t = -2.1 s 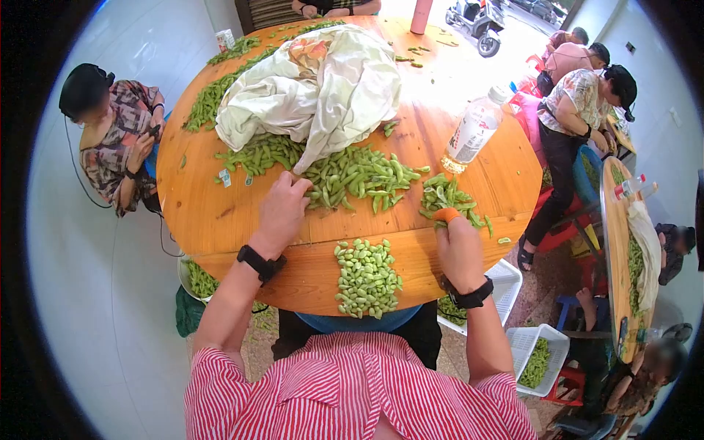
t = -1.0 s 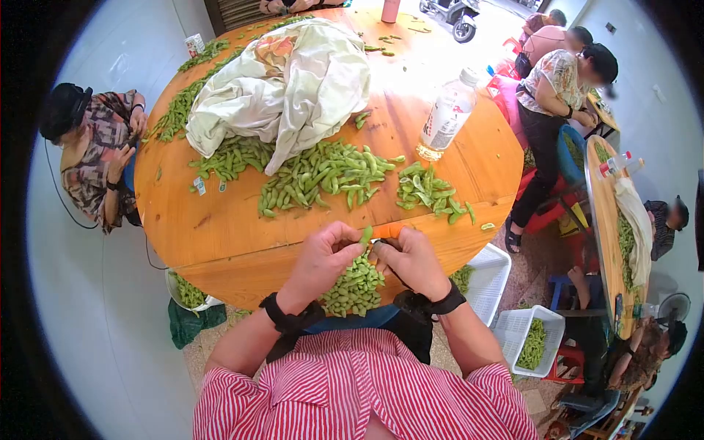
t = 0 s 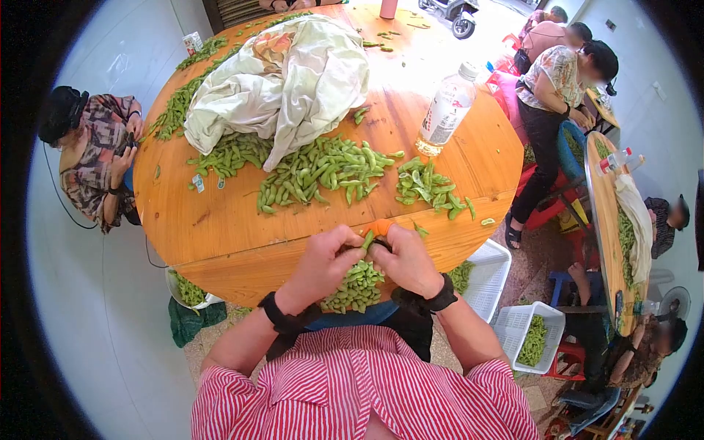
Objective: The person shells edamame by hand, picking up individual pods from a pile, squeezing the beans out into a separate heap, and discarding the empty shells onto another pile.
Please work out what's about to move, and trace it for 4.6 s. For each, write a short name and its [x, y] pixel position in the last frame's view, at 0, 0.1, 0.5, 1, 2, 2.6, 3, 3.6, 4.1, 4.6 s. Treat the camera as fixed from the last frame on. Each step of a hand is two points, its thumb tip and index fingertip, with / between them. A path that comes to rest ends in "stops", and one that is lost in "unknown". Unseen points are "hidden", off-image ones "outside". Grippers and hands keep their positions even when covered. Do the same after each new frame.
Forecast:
green edamame pod: [367, 240] [366, 243] [362, 241] [356, 239] [326, 219] [352, 238] [350, 239] hidden hidden hidden
small black shelling blade: [381, 243] [380, 243] [379, 242] [379, 238] [420, 217] [375, 239] [362, 235] [423, 208] [380, 234] [371, 238]
left hand: [360, 251]/[355, 244] [357, 252]/[355, 249] [358, 252]/[356, 240] [350, 232]/[358, 245] [319, 210]/[326, 207] [352, 241]/[358, 234] [344, 248]/[351, 231] [315, 208]/[321, 195] [319, 223]/[319, 215] [331, 230]/[328, 222]
right hand: [373, 248]/[374, 243] [373, 249]/[373, 245] [372, 248]/[368, 251] [371, 245]/[368, 246] [408, 215]/[416, 215] [362, 244]/[365, 239] [356, 240]/[369, 239] [420, 211]/[423, 201] [378, 237]/[377, 229] [369, 242]/[369, 231]

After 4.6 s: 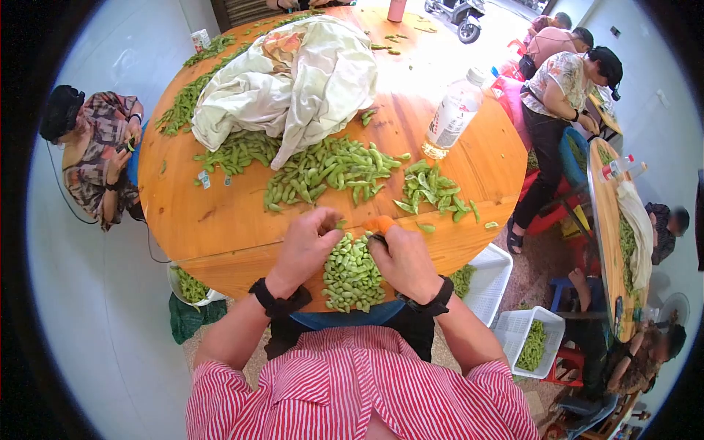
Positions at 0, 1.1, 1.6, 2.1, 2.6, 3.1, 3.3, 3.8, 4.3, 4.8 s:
green edamame pod: [340, 223] [363, 243] [365, 239] [362, 240] [358, 242] [354, 234] [354, 234] [355, 238] stops
left hand: [337, 230]/[335, 221] [359, 244]/[354, 240] [364, 246]/[358, 238] [360, 234]/[352, 242] [354, 234]/[353, 245] [347, 238]/[349, 232] [348, 241]/[351, 232] [345, 239]/[353, 227] [355, 239]/[360, 231] [350, 242]/[356, 234]
right hand: [375, 242]/[375, 232] [375, 249]/[377, 245] [377, 242]/[382, 240] [373, 241]/[379, 239] [369, 241]/[370, 235] [362, 242]/[375, 241] [365, 244]/[373, 241] [364, 244]/[375, 244] stops

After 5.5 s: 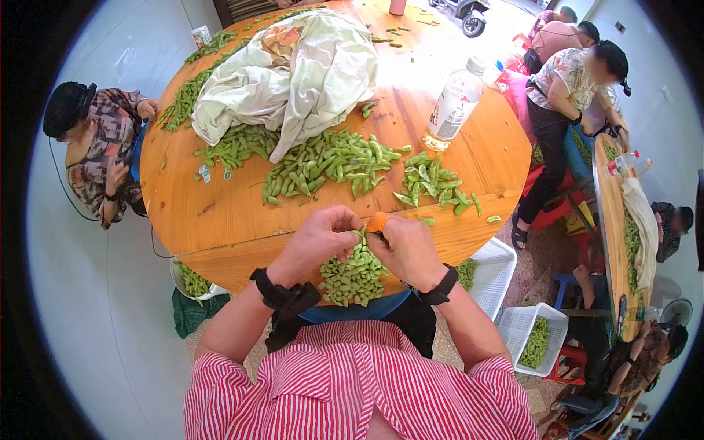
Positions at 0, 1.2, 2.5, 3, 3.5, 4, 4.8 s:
green edamame pod: hidden hidden [351, 185] [355, 202] [372, 220] [372, 225] [368, 229]
small black shelling blade: [378, 235] [383, 235] [420, 214] [392, 223] [391, 225] [392, 227] [387, 229]
left hand: [356, 238]/[359, 230] [361, 233]/[361, 224] [342, 190]/[336, 186] [347, 207]/[345, 200] [367, 234]/[364, 226] [367, 236]/[360, 230] [367, 246]/[360, 239]
right hand: [373, 235]/[384, 237] [375, 237]/[380, 230] [417, 215]/[415, 209] [387, 223]/[385, 218] [380, 228]/[371, 226] [380, 230]/[376, 226] [375, 234]/[377, 237]

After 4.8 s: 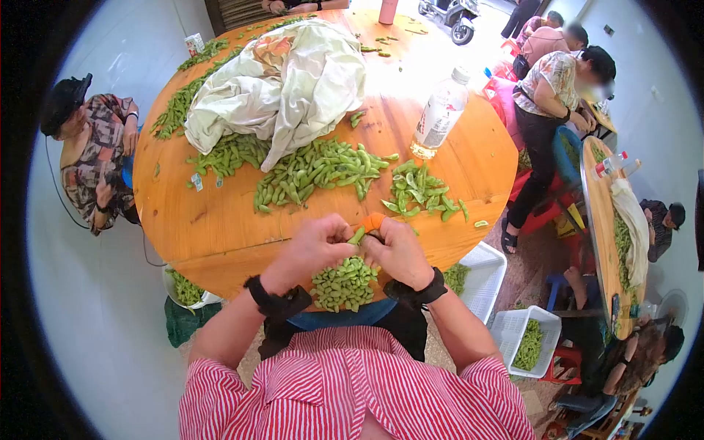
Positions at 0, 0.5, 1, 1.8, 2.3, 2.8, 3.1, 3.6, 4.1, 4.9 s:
green edamame pod: hidden hidden hidden hidden hidden hidden hidden [292, 201] [326, 205] [356, 237]
small black shelling blade: [375, 235] [373, 238] [374, 235] hidden hidden hidden [407, 213] [413, 214] [389, 227] [377, 236]
left hand: [356, 252]/[350, 245] [354, 246]/[349, 232] [348, 236]/[348, 249] [344, 242]/[350, 230] [334, 241]/[341, 234] [310, 212]/[310, 194] [302, 210]/[298, 196] [293, 212]/[281, 205] [322, 214]/[319, 207] [349, 247]/[346, 238]
right hand: [364, 240]/[366, 243] [365, 242]/[367, 241] [357, 238]/[360, 232] [356, 226]/[362, 239] [384, 212]/[393, 214] [422, 207]/[422, 190] [401, 216]/[398, 199] [406, 216]/[404, 198] [381, 226]/[375, 214] [366, 235]/[362, 230]

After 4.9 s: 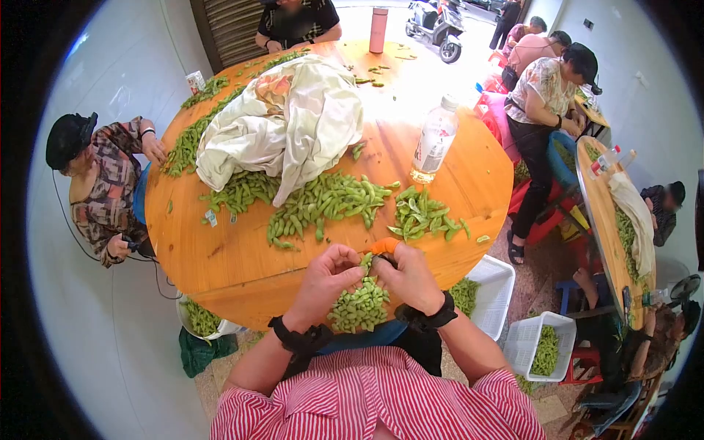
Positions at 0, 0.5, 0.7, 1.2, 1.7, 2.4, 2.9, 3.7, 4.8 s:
right hand: [375, 260]/[372, 255] [376, 267]/[373, 266] [376, 267]/[373, 265] [377, 266]/[378, 261] [374, 265]/[374, 270] [372, 268]/[377, 266] [370, 267]/[373, 272] [369, 265]/[370, 268] [431, 223]/[430, 217]

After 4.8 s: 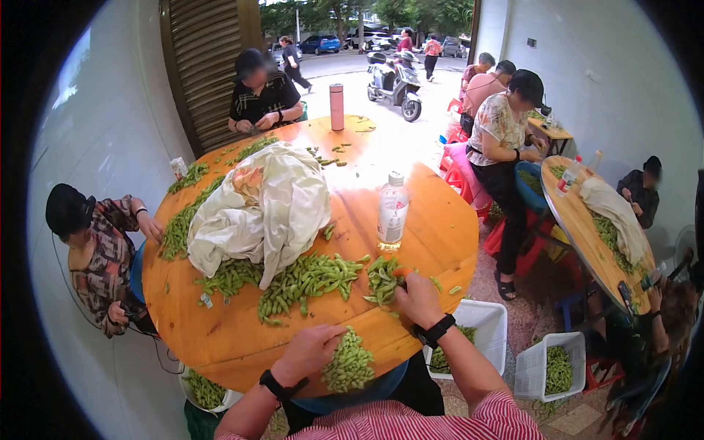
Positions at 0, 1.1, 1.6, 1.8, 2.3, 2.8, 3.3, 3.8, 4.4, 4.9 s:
green edamame pod: hidden hidden [299, 304] [313, 310] [343, 317] [344, 325] stops
small black shelling blade: hidden hidden hidden [368, 314] [361, 317] [359, 321] [357, 325] hidden hidden [363, 327]
left hand: [340, 339]/[343, 333] [306, 321]/[297, 316] [298, 306]/[294, 304] [309, 307]/[310, 304] [334, 314]/[334, 313] [340, 328]/[339, 319] [340, 328]/[334, 324] [342, 332]/[335, 327] stops
right hand: [399, 287]/[399, 281] [373, 307]/[372, 297] [366, 313]/[364, 305] [364, 315]/[362, 308] [351, 322]/[349, 311] [354, 324]/[359, 321] [353, 327]/[363, 324] [353, 329]/[361, 325] [350, 328]/[360, 327] [355, 332]/[366, 331]

